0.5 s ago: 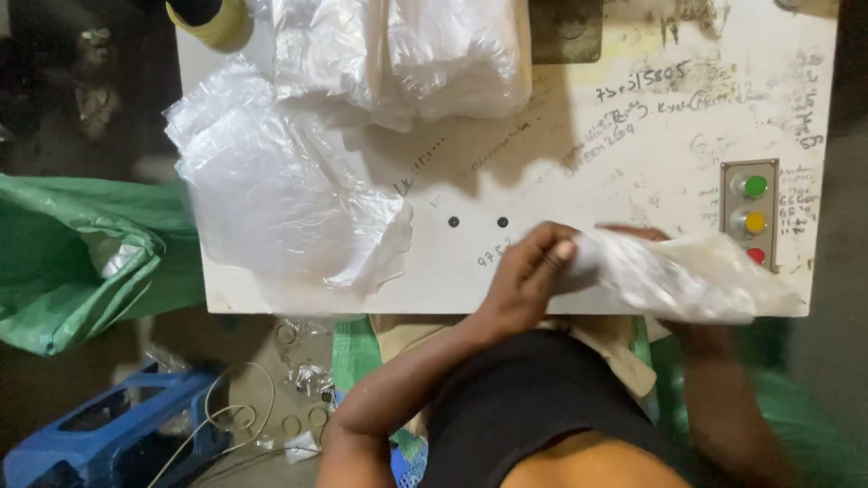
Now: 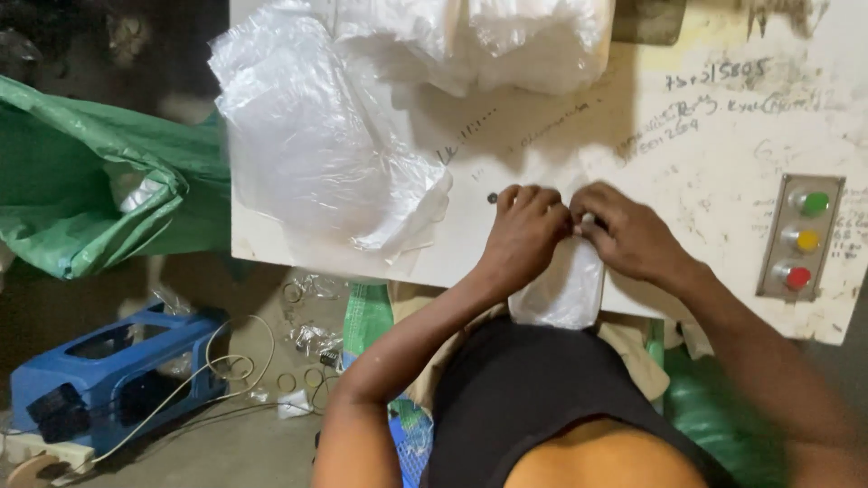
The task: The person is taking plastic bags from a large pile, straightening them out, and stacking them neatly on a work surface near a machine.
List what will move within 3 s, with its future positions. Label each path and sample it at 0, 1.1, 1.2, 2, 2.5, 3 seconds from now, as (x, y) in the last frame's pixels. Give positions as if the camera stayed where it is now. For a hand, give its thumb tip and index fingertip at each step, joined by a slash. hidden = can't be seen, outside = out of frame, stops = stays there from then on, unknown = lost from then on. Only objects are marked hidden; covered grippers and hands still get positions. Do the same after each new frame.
clear plastic bag packet: (560, 278) (551, 267) (533, 221) (515, 195) (563, 241) outside
left hand: (570, 228)/(565, 218) (546, 248)/(537, 248) (518, 237)/(512, 228) (547, 225)/(540, 214) (573, 223)/(571, 215) outside
right hand: (577, 226)/(571, 222) (698, 199)/(667, 201) outside (817, 80)/(810, 79) (583, 224)/(576, 237) outside

